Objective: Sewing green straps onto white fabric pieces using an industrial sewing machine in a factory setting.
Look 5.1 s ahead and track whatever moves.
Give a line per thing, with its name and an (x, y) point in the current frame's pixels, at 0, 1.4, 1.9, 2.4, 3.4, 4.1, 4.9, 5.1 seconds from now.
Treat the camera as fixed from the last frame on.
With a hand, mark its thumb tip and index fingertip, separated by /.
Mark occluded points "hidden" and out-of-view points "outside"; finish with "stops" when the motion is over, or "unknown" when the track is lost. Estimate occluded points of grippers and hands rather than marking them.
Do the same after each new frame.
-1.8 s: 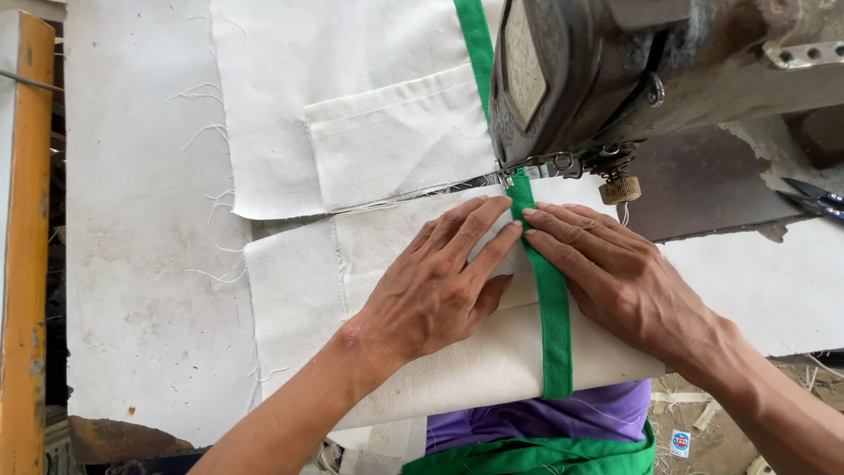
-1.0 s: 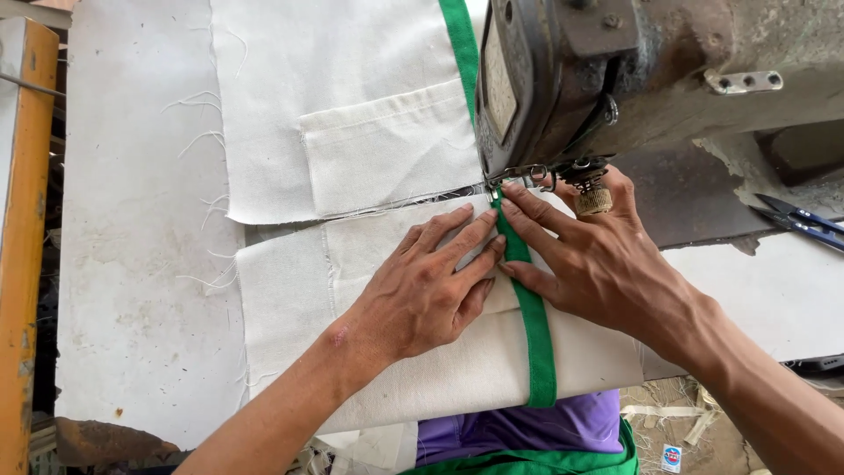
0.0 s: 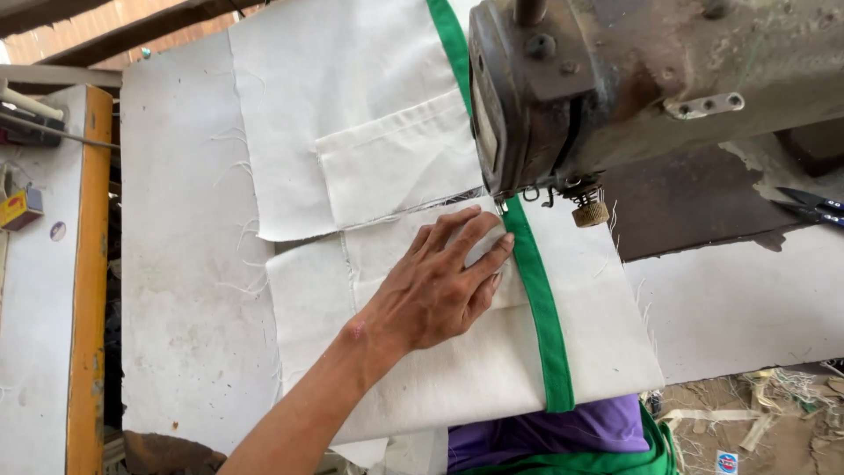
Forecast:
white fabric piece with pocket: (448, 323) (433, 313) (426, 310) (437, 303) (438, 287) (438, 292) (435, 287) (436, 280)
green strap: (543, 303) (527, 304) (527, 300) (528, 303) (536, 315) (532, 315) (531, 304) (531, 300)
left hand: (495, 275)/(510, 240) (501, 301)/(512, 274) (486, 285)/(495, 267) (490, 289)/(498, 267) (523, 387)/(533, 367) (513, 392)/(523, 378) (524, 398)/(538, 366) (524, 396)/(538, 368)
right hand: (704, 339)/(717, 301) (547, 311)/(533, 305) (558, 373)/(524, 340) (563, 353)/(529, 337) (575, 417)/(565, 363) (688, 398)/(652, 360) (579, 374)/(538, 356) (582, 376)/(538, 352)

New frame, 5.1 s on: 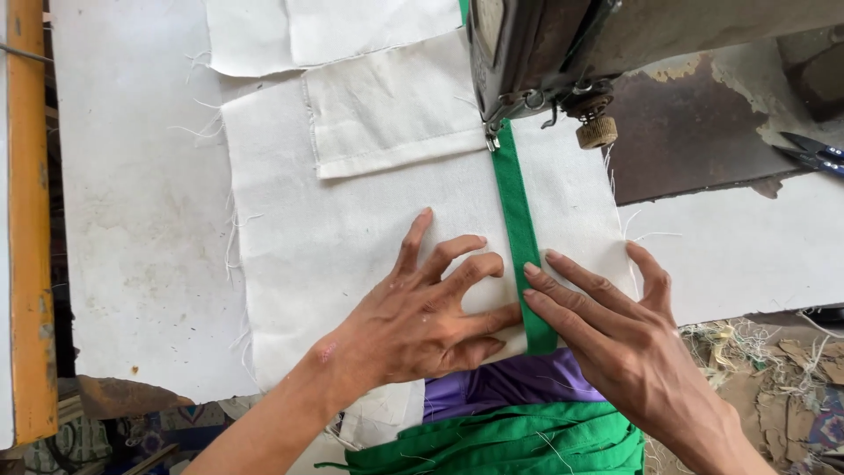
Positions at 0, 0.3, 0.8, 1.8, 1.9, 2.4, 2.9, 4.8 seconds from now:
white fabric piece with pocket: (422, 218) (430, 218) (410, 180) (396, 129) (389, 125) (397, 114) (398, 86) (376, 69)
green strap: (522, 240) (523, 234) (518, 228) (517, 207) (515, 202) (515, 194) (508, 165) (502, 157)
left hand: (512, 337)/(527, 310) (504, 335)/(531, 304) (486, 261)/(513, 232) (491, 257)/(514, 233) (485, 246)/(511, 223) (486, 249)/(516, 222) (481, 211)/(502, 185) (467, 204)/(497, 179)
right hand: (570, 319)/(527, 293) (576, 319)/(529, 287) (540, 238)/(512, 213) (564, 233)/(526, 227) (548, 225)/(519, 219) (553, 221)/(523, 219) (574, 191)/(519, 168) unknown

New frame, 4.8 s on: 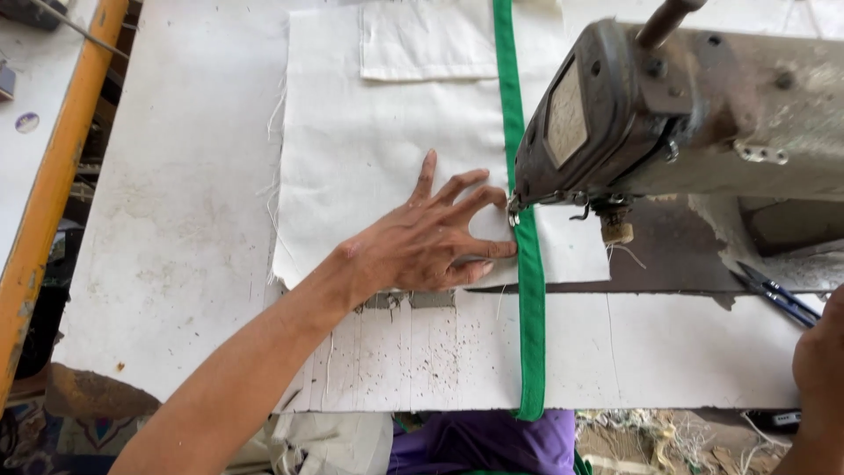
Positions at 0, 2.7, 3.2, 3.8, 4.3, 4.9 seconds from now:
white fabric piece with pocket: (435, 145) (454, 285) (503, 330) (515, 335) (497, 314) (499, 318)
white fabric piece with pocket: hidden (169, 221) (204, 357) (159, 319) stops
green strap: (527, 237) (600, 272) (626, 240) (729, 225) (696, 222) (697, 236)
green strap: hidden (224, 100) (183, 201) (138, 205) stops
left hand: (489, 269)/(516, 253) (337, 296)/(341, 276) (390, 255)/(391, 202) (493, 235)/(508, 216) (478, 248)/(501, 215) (478, 259)/(501, 228)

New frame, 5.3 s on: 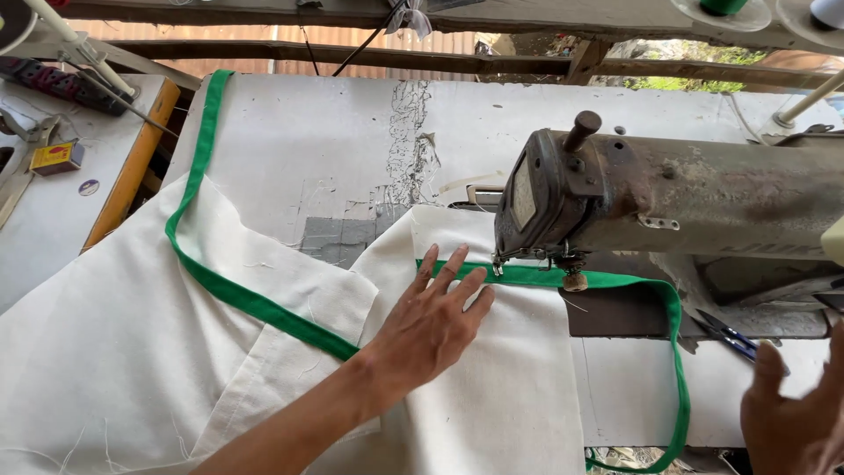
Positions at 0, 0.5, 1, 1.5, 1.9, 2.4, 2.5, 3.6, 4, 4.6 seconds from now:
white fabric piece with pocket: (488, 363) (475, 369) (588, 343) (657, 380) (639, 369) (636, 412) (623, 415) (599, 380) (597, 332) (592, 306)
white fabric piece with pocket: (198, 356) (175, 348) outside outside (475, 470) stops
green strap: (663, 286) (620, 303) (502, 174) (673, 285) (673, 285) (673, 285) (673, 285) (506, 320) (504, 289) (505, 281)
green strap: (181, 257) (181, 257) outside outside stops
left hand: (461, 312)/(485, 285) (177, 442)/(214, 376) outside (581, 460)/(563, 453) (559, 436)/(569, 408) outside outside (485, 398)/(508, 368) (480, 333)/(503, 311) (481, 397)/(504, 384)
right hand: (764, 354)/(831, 332) (544, 422)/(546, 396) (620, 226)/(617, 215) (763, 347)/(759, 330) (833, 369)/(825, 365) (637, 399)/(643, 348) (625, 424)/(636, 356) (519, 384)/(541, 306) (509, 321)/(531, 264) (522, 405)/(520, 328)

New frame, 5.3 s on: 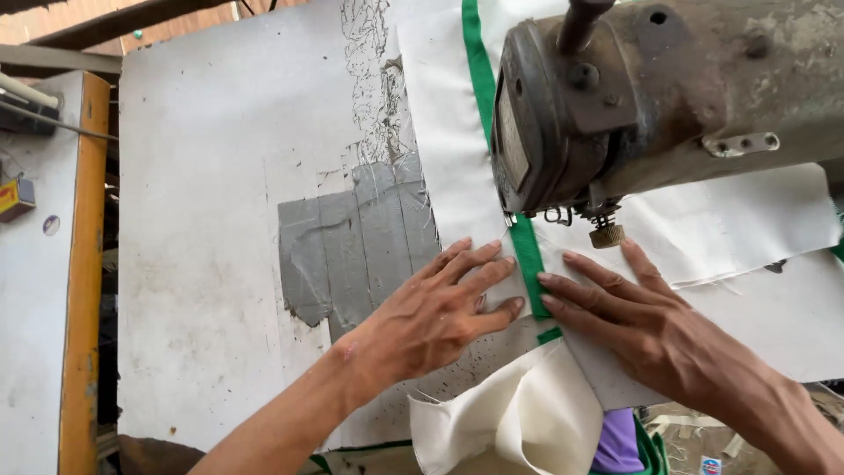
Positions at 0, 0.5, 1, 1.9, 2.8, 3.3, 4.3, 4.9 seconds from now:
white fabric piece with pocket: (620, 198) (577, 14) (460, 133) stops
white fabric piece with pocket: (514, 416) (514, 416) (501, 363) (635, 354) (618, 346) (595, 345) (640, 357) (648, 336)
green strap: (481, 86) outside (467, 91) stops
green strap: (549, 336) (549, 336) (549, 336) (549, 336) (549, 336) (549, 336) (543, 458) (550, 437)
left hand: (485, 313)/(520, 305) (454, 222)/(504, 233) outside/(393, 465) outside (483, 456)/outside (476, 443)/(482, 462) (518, 382)/(526, 345) (523, 358)/(530, 298)
right hand: (597, 337)/(545, 299) (593, 244)/(535, 231) outside outside (777, 423)/(824, 409) (576, 368)/(589, 348) (560, 364)/(561, 284) (543, 373)/(526, 283)

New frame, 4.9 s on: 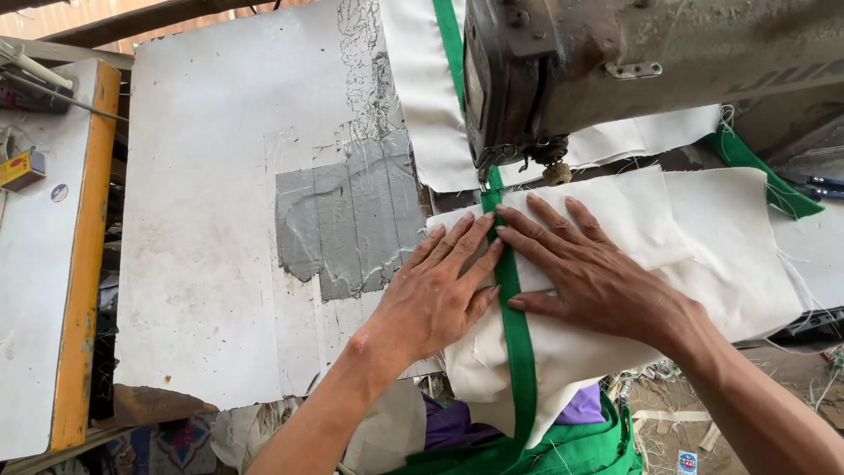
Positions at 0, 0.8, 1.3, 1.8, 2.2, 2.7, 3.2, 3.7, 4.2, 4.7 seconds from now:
white fabric piece with pocket: (607, 277) (617, 255) (611, 268) (605, 269) (623, 249) (608, 245) (602, 237) (607, 236) (611, 236) (597, 222)
green strap: (521, 363) (528, 328) (530, 339) (520, 337) (524, 335) (519, 315) (530, 348) (539, 324) (532, 312) (522, 283)
left hand: (496, 289)/(503, 237) (501, 265)/(501, 213) (501, 264)/(502, 213) (496, 261)/(498, 213) (495, 303)/(517, 266) (491, 258)/(485, 205) (513, 328)/(525, 291) (508, 322)/(516, 279) (513, 328)/(520, 280) (497, 270)/(508, 240)
right hand: (514, 302)/(498, 221) (515, 278)/(495, 188) (523, 277)/(507, 189) (728, 248)/(734, 238) (538, 313)/(541, 211) (553, 298)/(550, 260) outside/(549, 461) (494, 423)/(480, 415) (542, 322)/(526, 236) (550, 291)/(544, 260)

